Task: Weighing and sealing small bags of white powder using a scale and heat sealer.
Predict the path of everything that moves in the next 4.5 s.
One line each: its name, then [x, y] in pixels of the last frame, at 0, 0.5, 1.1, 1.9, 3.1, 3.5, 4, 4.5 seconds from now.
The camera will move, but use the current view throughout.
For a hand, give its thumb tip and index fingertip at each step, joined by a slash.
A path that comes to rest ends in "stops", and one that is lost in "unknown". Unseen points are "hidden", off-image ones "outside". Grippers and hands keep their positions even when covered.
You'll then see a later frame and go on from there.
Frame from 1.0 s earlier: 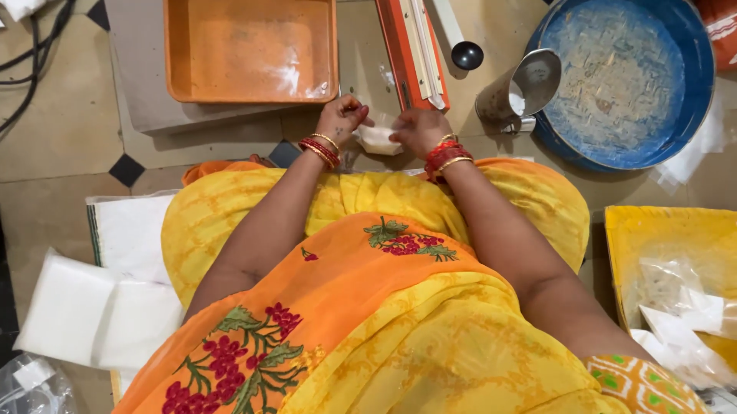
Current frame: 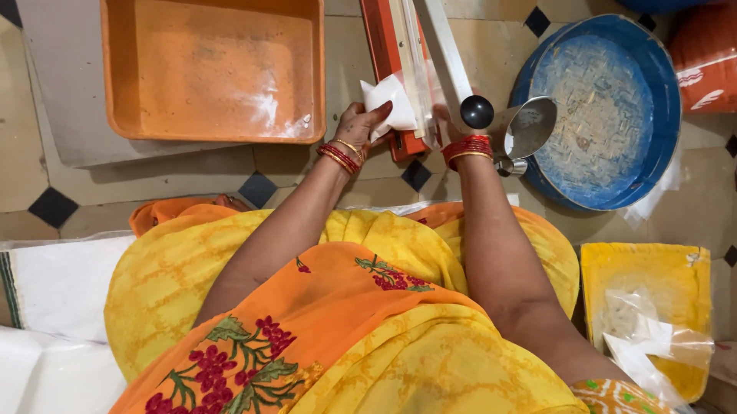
small bag of white powder: [391, 103] [391, 103] [395, 96] [393, 99] [404, 91] [402, 93] [391, 124] [391, 140]
heat sealer's grey lever with black knob: [449, 60] [427, 67] [424, 70] [424, 68] [475, 37] stops
left hand: [387, 104]/[381, 104] [391, 103]/[379, 105] [381, 80]/[380, 91] [385, 93]/[382, 98] [387, 90]/[384, 93] [392, 98]/[375, 80] [379, 129]/[375, 121] [386, 143]/[383, 138]
right hand: [453, 94]/[452, 90] [446, 90]/[454, 65] [442, 80]/[452, 75] [448, 74]/[450, 74] [389, 112]/[395, 104] [408, 95]/[397, 98] [390, 134]/[389, 117] [399, 135]/[393, 127]

